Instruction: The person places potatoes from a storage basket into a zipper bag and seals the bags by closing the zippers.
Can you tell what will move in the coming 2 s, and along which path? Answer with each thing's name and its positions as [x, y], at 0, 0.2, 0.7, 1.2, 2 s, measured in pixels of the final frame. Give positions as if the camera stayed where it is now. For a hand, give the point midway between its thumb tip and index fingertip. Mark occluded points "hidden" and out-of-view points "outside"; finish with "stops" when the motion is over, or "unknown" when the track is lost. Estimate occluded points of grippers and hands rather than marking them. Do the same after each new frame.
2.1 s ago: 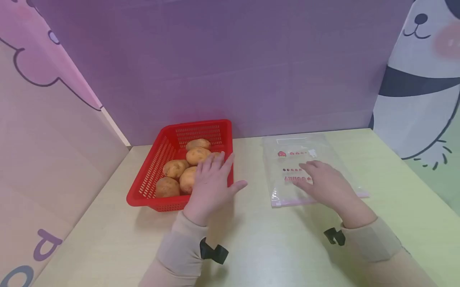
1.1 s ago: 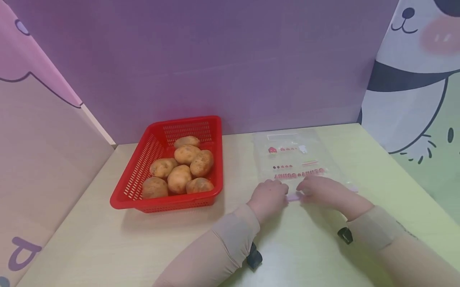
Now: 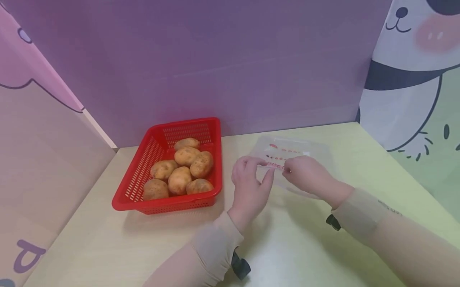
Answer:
clear plastic zipper bag: [296, 159] [294, 159] [289, 161] [284, 162] [285, 142]
left hand: [264, 166] [262, 168] [258, 162] [260, 158] [247, 138]
right hand: [280, 174] [277, 166] [265, 162] [264, 161] [296, 128]

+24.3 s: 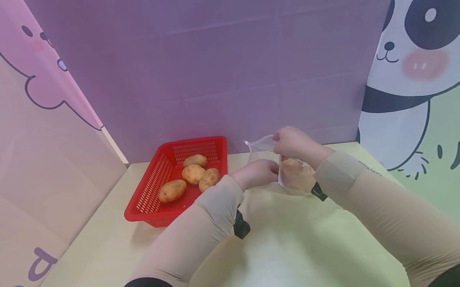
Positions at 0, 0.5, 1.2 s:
left hand: [277, 176] [276, 176] [256, 174]

